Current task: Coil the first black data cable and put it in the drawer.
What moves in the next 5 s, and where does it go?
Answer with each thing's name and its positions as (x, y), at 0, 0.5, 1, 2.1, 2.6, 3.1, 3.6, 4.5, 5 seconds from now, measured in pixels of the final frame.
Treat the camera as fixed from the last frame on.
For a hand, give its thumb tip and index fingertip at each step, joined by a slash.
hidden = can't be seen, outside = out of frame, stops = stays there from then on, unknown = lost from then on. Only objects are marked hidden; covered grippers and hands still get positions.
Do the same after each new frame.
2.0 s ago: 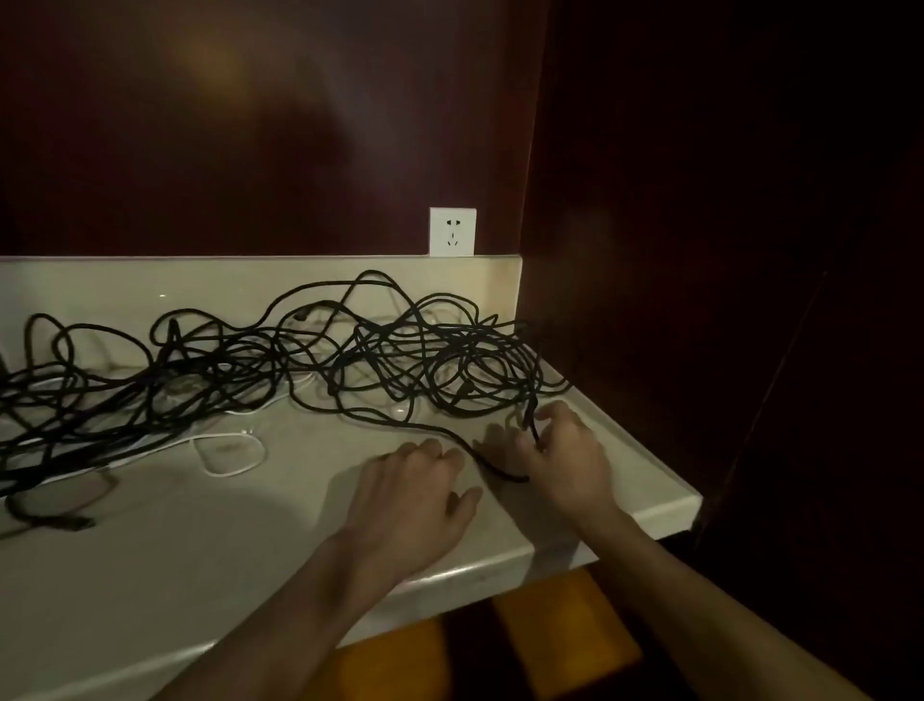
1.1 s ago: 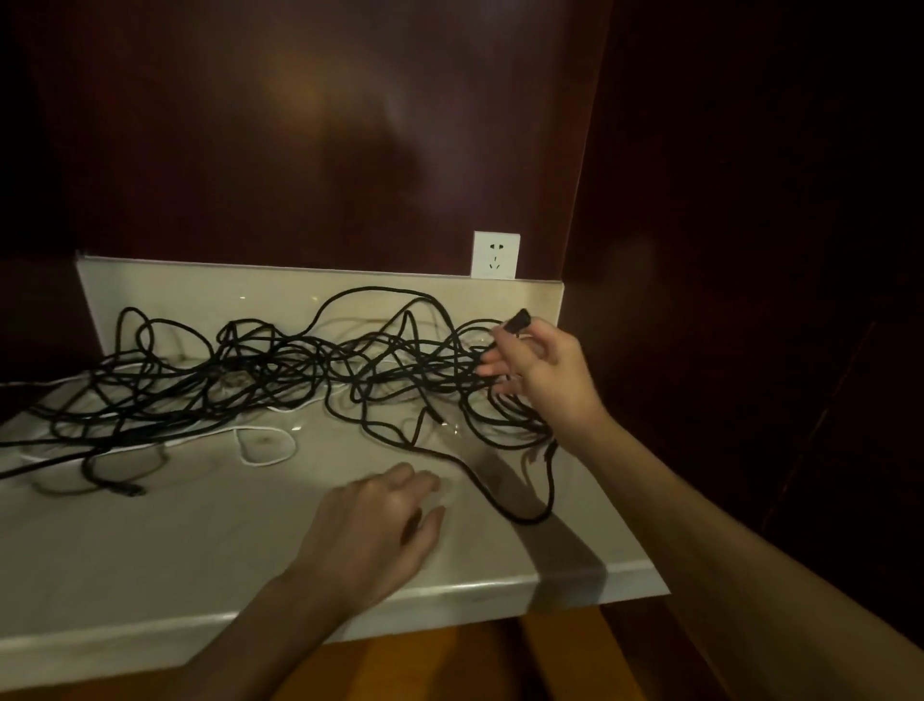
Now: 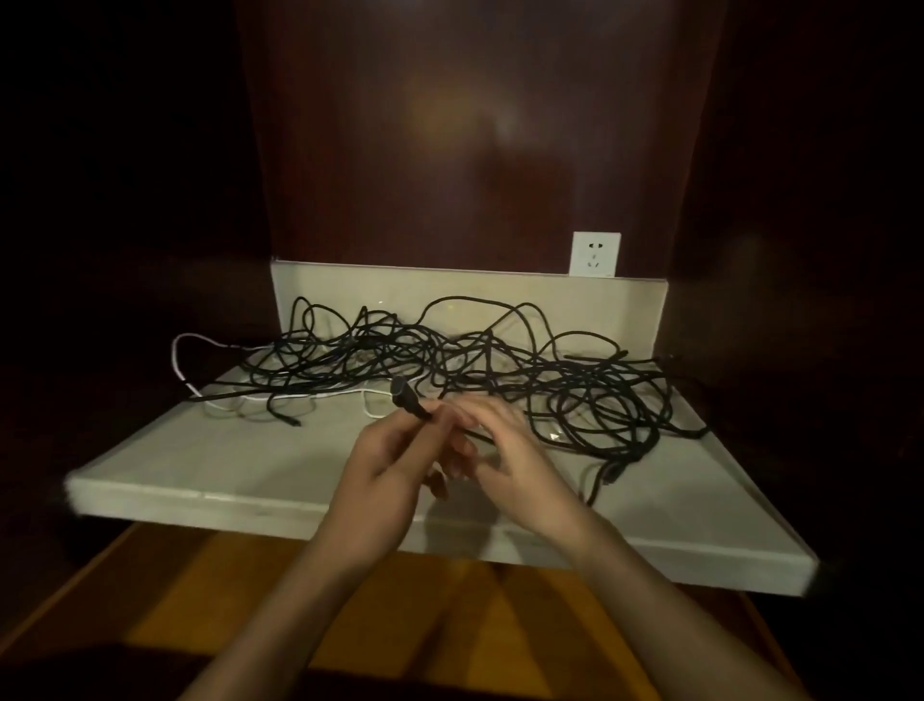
black data cable: (469, 432) (404, 432) (406, 375) (440, 361) (394, 355) (399, 313) (429, 328) (477, 360) (475, 364)
left hand: (446, 414)/(472, 428) (359, 385)/(389, 432) (426, 403)/(439, 469) (426, 307)/(436, 311) (372, 292)/(383, 294) (409, 285)/(379, 239) (422, 280)/(419, 245) (485, 384)/(501, 360) (475, 400)/(496, 398)
right hand: (459, 450)/(440, 406) (423, 417)/(462, 412) (398, 354)/(426, 339) (472, 395)/(476, 402) (455, 384)/(462, 391) (433, 409)/(431, 409) (436, 416)/(429, 412) (457, 366)/(474, 348) (435, 372)/(473, 357)

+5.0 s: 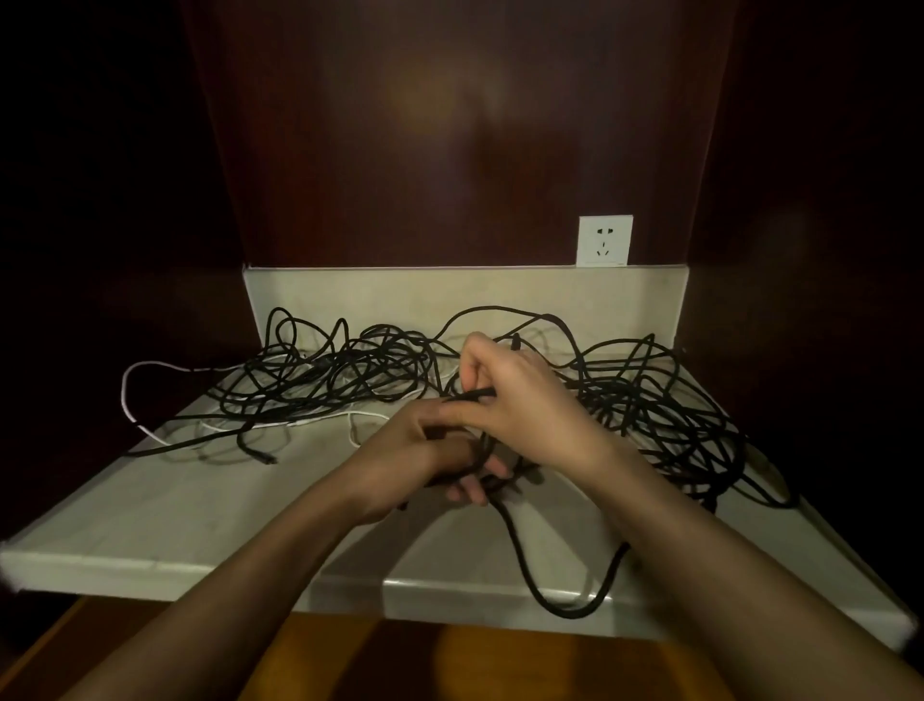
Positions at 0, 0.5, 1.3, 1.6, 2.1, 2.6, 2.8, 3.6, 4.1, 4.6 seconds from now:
black data cable: (474, 396) (486, 377) (434, 294) (447, 275) (515, 384) (487, 366) (469, 343) (464, 364) (451, 340) (440, 291)
left hand: (476, 438)/(501, 436) (470, 373)/(495, 311) (419, 248)/(404, 201) (457, 273)/(458, 215) (543, 384)/(550, 396) (483, 370)/(512, 371) (465, 328)/(506, 305) (445, 324)/(478, 300) (428, 293)/(451, 267) (457, 264)/(431, 217)
right hand: (424, 411)/(470, 387) (515, 366)/(496, 381) (551, 372)/(555, 377) (493, 410)/(503, 402) (516, 391)/(524, 384) (526, 419)/(528, 396) (554, 412)/(554, 399) (542, 335)/(527, 369) (495, 377)/(504, 423) (493, 428)/(488, 420)

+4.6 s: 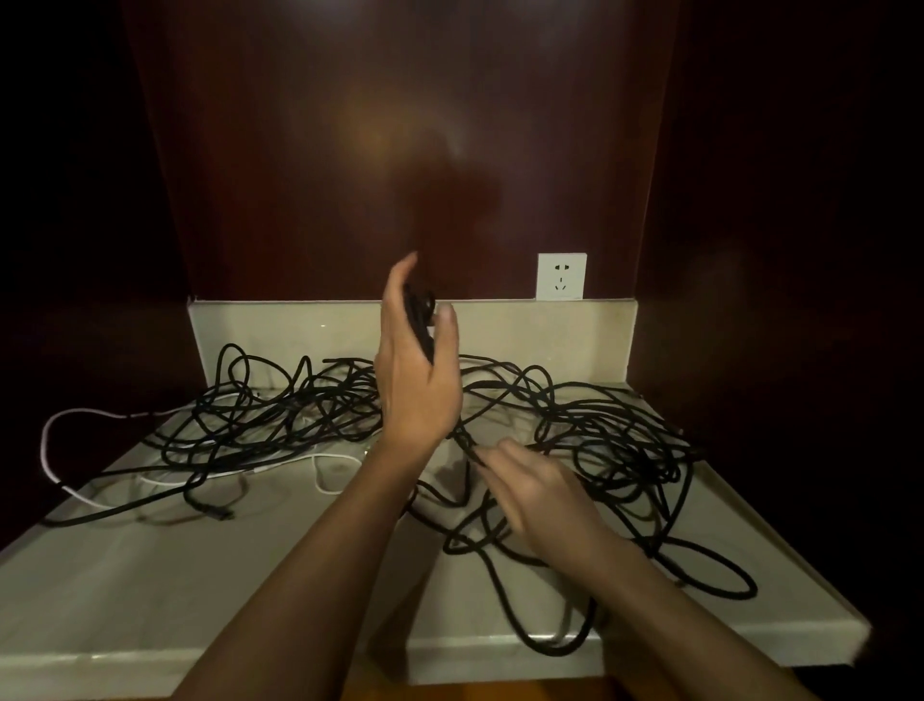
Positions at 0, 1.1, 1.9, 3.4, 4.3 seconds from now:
black data cable: (423, 330) (452, 390) (420, 323) (397, 363) (507, 436)
left hand: (443, 304)/(416, 257) (448, 401)/(476, 390) (415, 313)/(446, 306) (395, 340)/(427, 326) (498, 465)/(511, 405)
right hand: (479, 466)/(471, 457) (516, 433)/(520, 415) (514, 410)/(511, 350) (523, 404)/(512, 395) (522, 400)/(512, 386)

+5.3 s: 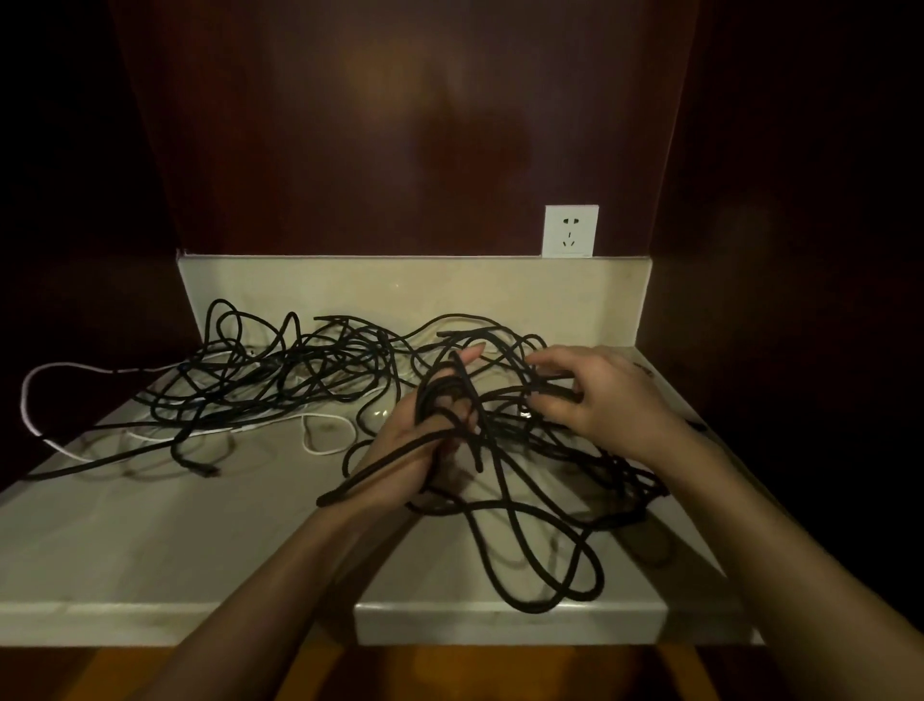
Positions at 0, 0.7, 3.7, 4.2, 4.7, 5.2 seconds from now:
black data cable: (459, 402) (400, 382) (434, 340) (409, 301) (398, 306) (387, 326)
left hand: (455, 427)/(465, 380) (384, 330)/(401, 309) (135, 181)/(191, 218) (402, 290)/(424, 280) (370, 254)/(367, 217) (375, 287)/(346, 213)
right hand: (527, 395)/(521, 365) (550, 395)/(532, 420) (406, 357)/(413, 354) (396, 311)/(386, 301) (373, 336)/(380, 306) (368, 341)/(357, 338)

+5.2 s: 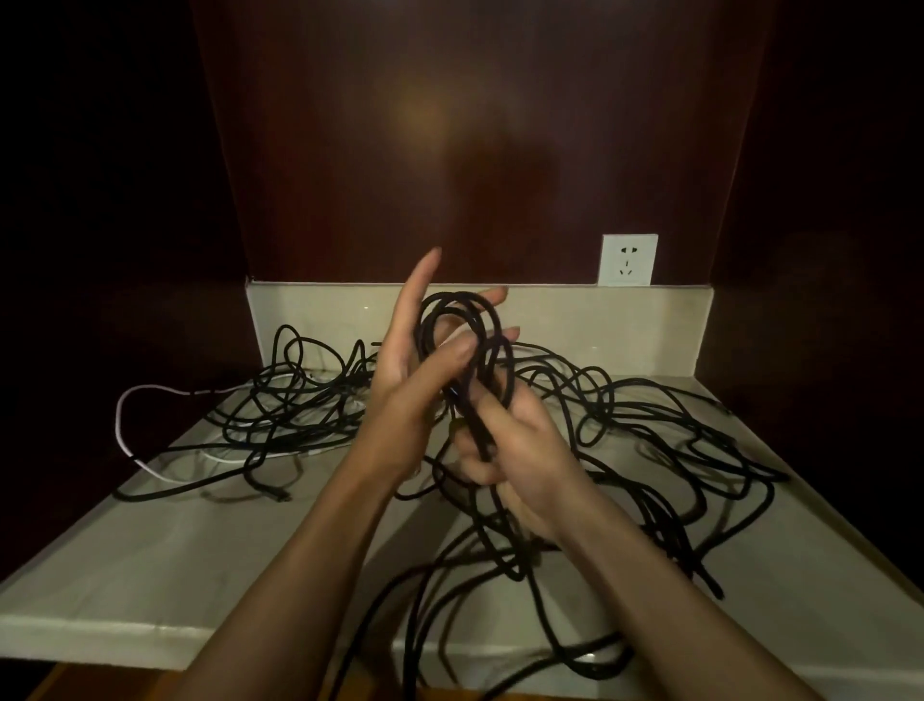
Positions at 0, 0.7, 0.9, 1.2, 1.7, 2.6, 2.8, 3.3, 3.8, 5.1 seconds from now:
black data cable: (479, 361) (468, 371) (465, 364) (458, 361) (431, 372) (428, 371) (428, 369) (441, 376) (439, 388) (366, 308)
left hand: (476, 325)/(441, 252) (480, 332)/(464, 260) (468, 326)/(474, 300) (476, 364)/(469, 286) (430, 327)/(414, 276) (418, 368)/(409, 299) (423, 366)/(418, 298) (433, 318)/(448, 303) (396, 320)/(427, 343) (356, 266)/(336, 233)
right hand: (458, 376)/(446, 373) (450, 382)/(442, 394) (445, 393)/(443, 405) (444, 406)/(440, 401) (438, 448)/(440, 461) (486, 392)/(452, 366) (441, 418)/(464, 321) (462, 406)/(454, 367) (436, 409)/(443, 362) (470, 443)/(495, 440)

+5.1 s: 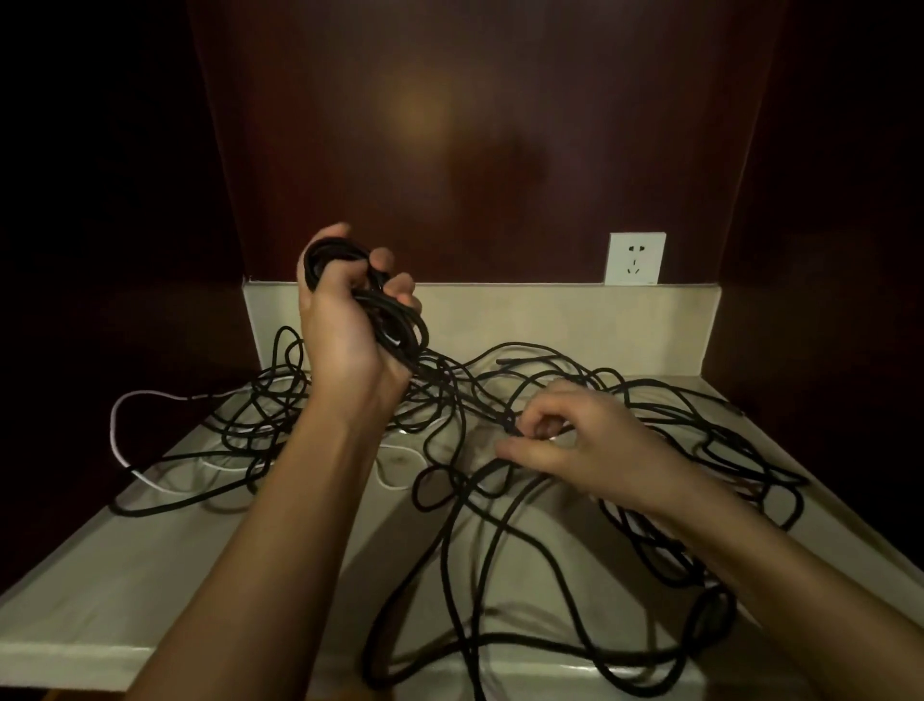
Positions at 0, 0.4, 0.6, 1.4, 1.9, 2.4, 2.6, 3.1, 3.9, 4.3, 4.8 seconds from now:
black data cable: (383, 311) (385, 224) (399, 207) (437, 228) (502, 297) (558, 407) (558, 430) (497, 353) (522, 375) (524, 372) (559, 325)
left hand: (370, 266)/(351, 231) (370, 192)/(347, 156) (381, 173)/(357, 132) (433, 186)/(414, 142) (505, 257)/(511, 209) (565, 406)/(604, 397) (553, 438)/(579, 440) (522, 329)/(532, 341) (520, 332)/(539, 340) (523, 332)/(530, 360) (547, 285)/(524, 275)
right hand: (494, 452)/(517, 448) (534, 439)/(559, 447) (580, 458)/(575, 410) (533, 389)/(528, 403) (513, 375)/(505, 364) (545, 341)/(518, 334) (547, 320)/(530, 318) (560, 372)/(577, 344) (487, 406)/(486, 407) (491, 412)/(482, 391) (518, 349)/(509, 342)

